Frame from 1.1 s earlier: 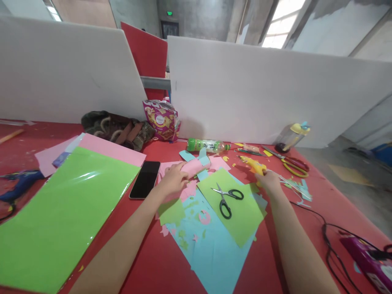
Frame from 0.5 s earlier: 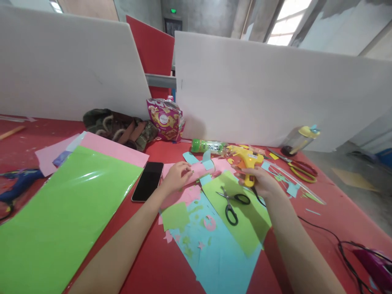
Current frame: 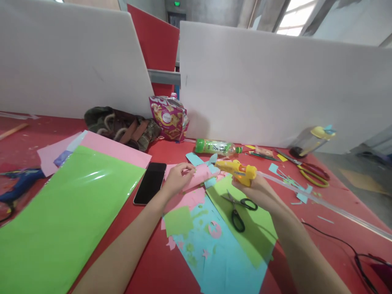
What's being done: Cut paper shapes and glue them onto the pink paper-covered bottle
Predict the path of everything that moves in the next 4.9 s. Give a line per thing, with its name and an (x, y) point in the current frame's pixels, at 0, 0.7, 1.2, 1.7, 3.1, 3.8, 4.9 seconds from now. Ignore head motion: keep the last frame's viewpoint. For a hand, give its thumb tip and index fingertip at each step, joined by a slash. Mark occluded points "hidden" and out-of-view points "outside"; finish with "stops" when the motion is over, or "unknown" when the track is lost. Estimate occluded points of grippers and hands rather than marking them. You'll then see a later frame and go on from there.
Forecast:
yellow hot glue gun: (240, 171) (231, 176) (231, 176) (230, 180) (247, 182) stops
small green paper cutout: (193, 171) (194, 172) (195, 172) (195, 171) (200, 165) (206, 164) hidden
left hand: (193, 170)/(195, 173) (196, 171)/(196, 175) (196, 171)/(196, 175) (196, 171)/(197, 176) (199, 164)/(198, 169) (203, 165)/(198, 170) (196, 170)/(204, 165)
right hand: (233, 182)/(233, 182) (228, 184)/(230, 187) (228, 184)/(231, 188) (229, 188)/(227, 185) (248, 190)/(249, 194) stops

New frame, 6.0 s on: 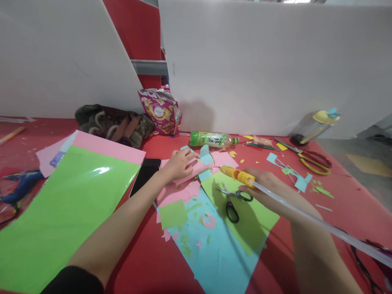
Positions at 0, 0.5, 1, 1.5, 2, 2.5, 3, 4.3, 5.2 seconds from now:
yellow hot glue gun: (239, 176) (239, 175) (239, 177) (234, 174) (227, 153) (215, 159) (213, 158) (213, 158) (219, 165)
left hand: (190, 165)/(198, 159) (193, 194)/(195, 195) (183, 239)/(187, 232) (183, 237)/(182, 237) (179, 234)/(180, 238) (184, 243)/(188, 235) (182, 238)/(182, 239) (181, 222)/(181, 227) (177, 176)/(178, 180)
right hand: (239, 184)/(243, 185) (239, 184)/(243, 188) (242, 185)/(245, 189) (234, 183)/(235, 182) (235, 165)/(230, 166) (218, 168)/(211, 166) (214, 169)/(214, 164) (213, 169)/(214, 165) (224, 176)/(223, 176)

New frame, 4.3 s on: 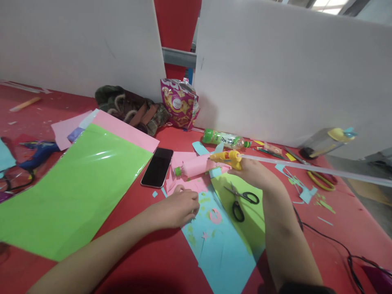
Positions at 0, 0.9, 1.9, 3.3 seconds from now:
yellow hot glue gun: (228, 158) (236, 165) (249, 166) (248, 166)
small green paper cutout: hidden (195, 172) (212, 156) (212, 157)
left hand: (194, 214)/(193, 218) (195, 170)/(194, 173) (213, 155)/(208, 161) (201, 164)/(209, 158)
right hand: (228, 169)/(228, 165) (241, 177)/(238, 176) (253, 180)/(249, 175) (254, 179)/(248, 176)

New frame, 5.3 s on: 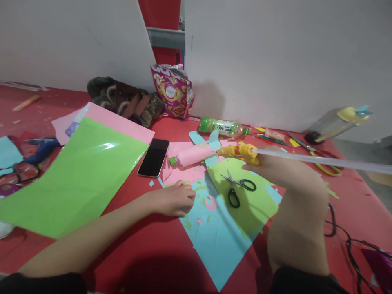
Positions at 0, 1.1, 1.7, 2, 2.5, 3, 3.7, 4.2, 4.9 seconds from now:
yellow hot glue gun: (241, 152) (220, 144) (219, 145) (219, 145) (219, 146) (226, 150) stops
small green paper cutout: hidden hidden (186, 169) (187, 158) (186, 157) (195, 146) hidden hidden hidden
left hand: (185, 213)/(185, 213) (184, 204)/(182, 207) (186, 167)/(185, 170) (186, 157)/(184, 160) (186, 156)/(184, 159) (194, 144)/(191, 148) (198, 144)/(194, 149) (198, 143)/(195, 147) (192, 146)/(197, 148)
right hand: (244, 165)/(241, 162) (218, 154)/(217, 150) (219, 155)/(216, 150) (219, 155)/(216, 149) (218, 156)/(221, 154) (227, 161)/(228, 160) stops

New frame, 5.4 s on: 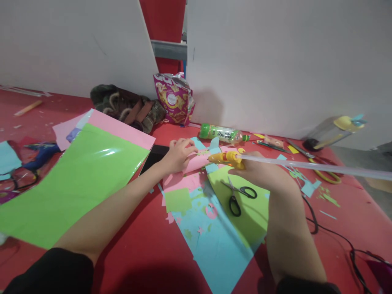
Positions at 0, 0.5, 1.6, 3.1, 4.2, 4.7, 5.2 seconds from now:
yellow hot glue gun: (228, 158) (230, 158) (230, 158) (215, 154) (215, 154) (218, 159) (222, 160)
small green paper cutout: hidden hidden hidden (184, 168) (185, 155) (188, 153) (195, 153)
left hand: (190, 155)/(197, 155) (189, 177)/(197, 177) (187, 231)/(187, 232) (182, 167)/(183, 169) (184, 154)/(184, 156) (187, 152)/(185, 154) (195, 153)/(193, 156)
right hand: (230, 169)/(229, 165) (231, 169)/(228, 165) (231, 169)/(230, 168) (216, 165)/(214, 159) (216, 164)/(214, 159) (219, 170)/(216, 165) (224, 170)/(225, 170)

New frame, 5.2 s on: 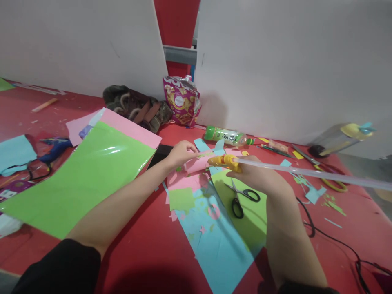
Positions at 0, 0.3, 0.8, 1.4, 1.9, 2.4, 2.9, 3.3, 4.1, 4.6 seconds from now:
yellow hot glue gun: (226, 162) (227, 162) (227, 161) (227, 162) (227, 161) (228, 161) (229, 161) (232, 161) (245, 178) (246, 186)
left hand: (200, 154)/(198, 157) (201, 154)/(197, 156) (193, 153)/(196, 152) (191, 162)/(198, 159) (191, 164)/(198, 157) (192, 202)/(195, 202) (191, 234)/(193, 234) (194, 232)/(190, 236) (187, 209)/(185, 212) (180, 199)/(180, 203)
right hand: (228, 172)/(229, 171) (228, 172)/(229, 171) (229, 172)/(229, 171) (229, 172)/(226, 167) (229, 172)/(225, 167) (230, 172)/(227, 168) (231, 172)/(228, 168) (233, 172)/(231, 170) (254, 187)/(257, 183) (253, 194)/(254, 190)

